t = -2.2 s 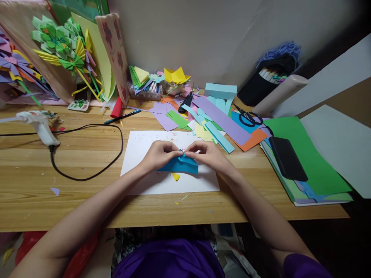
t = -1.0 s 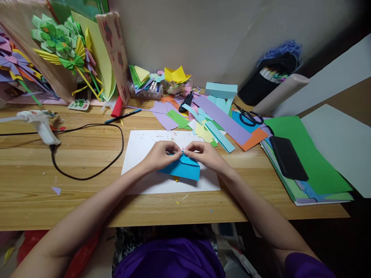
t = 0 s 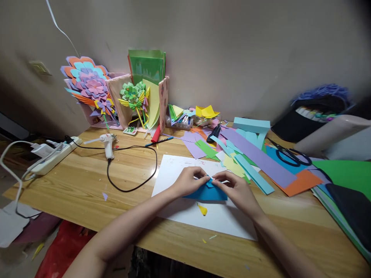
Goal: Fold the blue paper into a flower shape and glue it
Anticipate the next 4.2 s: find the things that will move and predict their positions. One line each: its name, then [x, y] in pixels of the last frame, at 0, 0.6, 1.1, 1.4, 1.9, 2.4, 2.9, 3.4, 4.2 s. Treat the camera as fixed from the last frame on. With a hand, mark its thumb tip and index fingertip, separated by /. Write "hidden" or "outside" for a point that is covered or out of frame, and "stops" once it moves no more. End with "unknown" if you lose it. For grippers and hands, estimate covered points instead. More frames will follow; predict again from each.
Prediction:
left hand: [211, 178]/[209, 181] [208, 183]/[208, 186] [214, 183]/[208, 185] [216, 182]/[208, 185] [218, 183]/[209, 185] [216, 183]/[208, 185] [220, 184]/[211, 186] [220, 182]/[210, 185] [219, 181]/[210, 183]
right hand: [214, 180]/[213, 181] [212, 182]/[211, 186] [213, 180]/[214, 184] [213, 181]/[213, 184] [309, 175]/[343, 187] [272, 165]/[281, 165] [215, 185]/[214, 183] [369, 201]/[368, 190] [233, 178]/[228, 178]

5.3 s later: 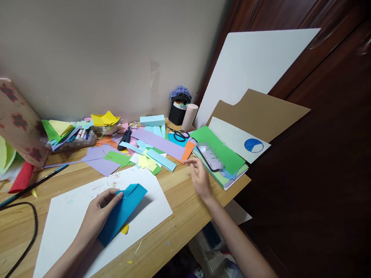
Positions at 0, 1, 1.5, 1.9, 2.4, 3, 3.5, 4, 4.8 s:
folded blue paper: [123, 210] [120, 189] [119, 189] [108, 185] [113, 186] stops
left hand: [124, 194]/[121, 197] [111, 190]/[113, 195] [114, 195]/[118, 197] [110, 189]/[105, 200] [109, 189]/[113, 195] [109, 190]/[116, 195] [113, 195]/[118, 187] [114, 196]/[117, 188] [113, 194]/[116, 194]
right hand: [192, 165]/[188, 162] [119, 188]/[123, 190] [124, 197]/[128, 195] [122, 192]/[124, 185] [123, 189]/[126, 189] [123, 188]/[124, 189] [122, 194]/[120, 195] [120, 197]/[121, 200] [119, 198]/[120, 197]

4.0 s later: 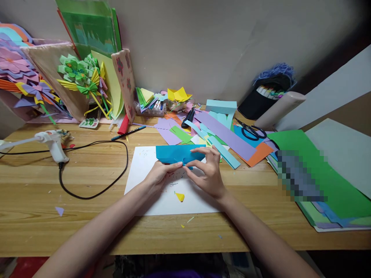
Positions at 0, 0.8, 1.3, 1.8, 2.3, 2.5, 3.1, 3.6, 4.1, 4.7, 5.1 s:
folded blue paper: [180, 155] [180, 153] [184, 155] [189, 159] [190, 163] [193, 166] [194, 168] [187, 163] [187, 177] [178, 171] [177, 174]
left hand: [184, 163]/[183, 157] [182, 160]/[180, 161] [187, 165]/[182, 163] [187, 169]/[178, 166] [186, 171]/[183, 170] [188, 167]/[183, 170] [187, 169]/[183, 170] [181, 160]/[178, 162] [184, 168]/[183, 165] [185, 161]/[183, 162] [186, 168]/[185, 165]
right hand: [187, 167]/[187, 169] [186, 166]/[186, 166] [186, 164]/[190, 159] [187, 168]/[189, 169] [186, 170]/[187, 170] [187, 170]/[184, 167] [186, 166]/[187, 165] [196, 153]/[192, 153] [188, 169]/[189, 170] [188, 161]/[190, 165] [191, 162]/[189, 165]

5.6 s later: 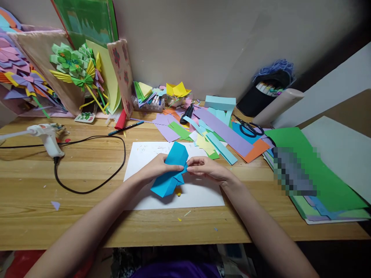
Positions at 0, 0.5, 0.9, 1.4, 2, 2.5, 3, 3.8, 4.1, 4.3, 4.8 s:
left hand: [183, 168]/[180, 168] [184, 172]/[169, 171] [184, 172]/[168, 172] [183, 171]/[182, 172] [183, 173]/[181, 173] [182, 170]/[180, 169] [182, 172]/[181, 172] [182, 167]/[174, 168] [182, 167]/[176, 167] [182, 167]/[174, 169] [181, 168]/[180, 168]
right hand: [188, 170]/[187, 167] [186, 172]/[189, 173] [185, 172]/[190, 174] [184, 168]/[188, 171] [185, 169]/[188, 172] [184, 172]/[188, 174] [184, 171]/[186, 173] [182, 170]/[185, 174] [186, 168]/[186, 169] stops

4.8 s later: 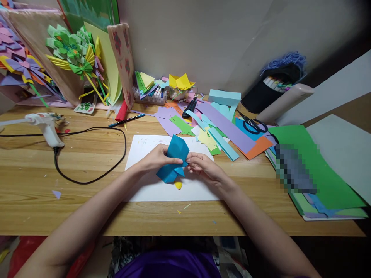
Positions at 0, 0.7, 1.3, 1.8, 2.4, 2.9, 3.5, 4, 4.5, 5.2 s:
left hand: [183, 162]/[182, 162] [184, 167]/[182, 166] [184, 164]/[178, 165] [184, 161]/[176, 162] [184, 160]/[176, 161] [183, 165]/[180, 165] [183, 168]/[180, 167] [183, 168]/[179, 167] [182, 165]/[179, 166] [184, 158]/[174, 160]
right hand: [185, 161]/[187, 163] [186, 167]/[187, 171] [185, 164]/[190, 169] [186, 160]/[190, 164] [184, 163]/[190, 170] [185, 168]/[184, 177] [185, 169]/[179, 175] [185, 170]/[182, 178] [185, 172]/[181, 179] [184, 162]/[183, 171]

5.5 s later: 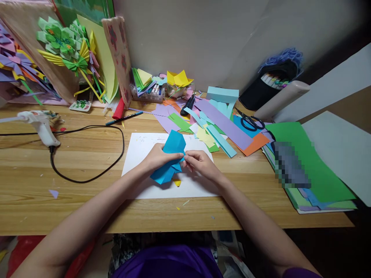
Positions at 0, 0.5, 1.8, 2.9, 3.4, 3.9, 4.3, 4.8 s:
folded blue paper: [170, 158] [173, 157] [172, 158] [174, 153] [172, 151] [171, 153] [185, 147] [184, 177]
left hand: [184, 155]/[176, 156] [184, 148]/[181, 152] [184, 151]/[178, 155] [183, 151]/[180, 146] [180, 145]/[178, 147] [177, 141]/[174, 145] [175, 136]/[177, 142] [194, 166]/[187, 172]
right hand: [184, 157]/[185, 168] [187, 152]/[192, 162] [186, 155]/[194, 164] [184, 154]/[189, 161] [182, 154]/[187, 158] [183, 155]/[183, 153] [196, 141]/[196, 143] [187, 159]/[185, 158]

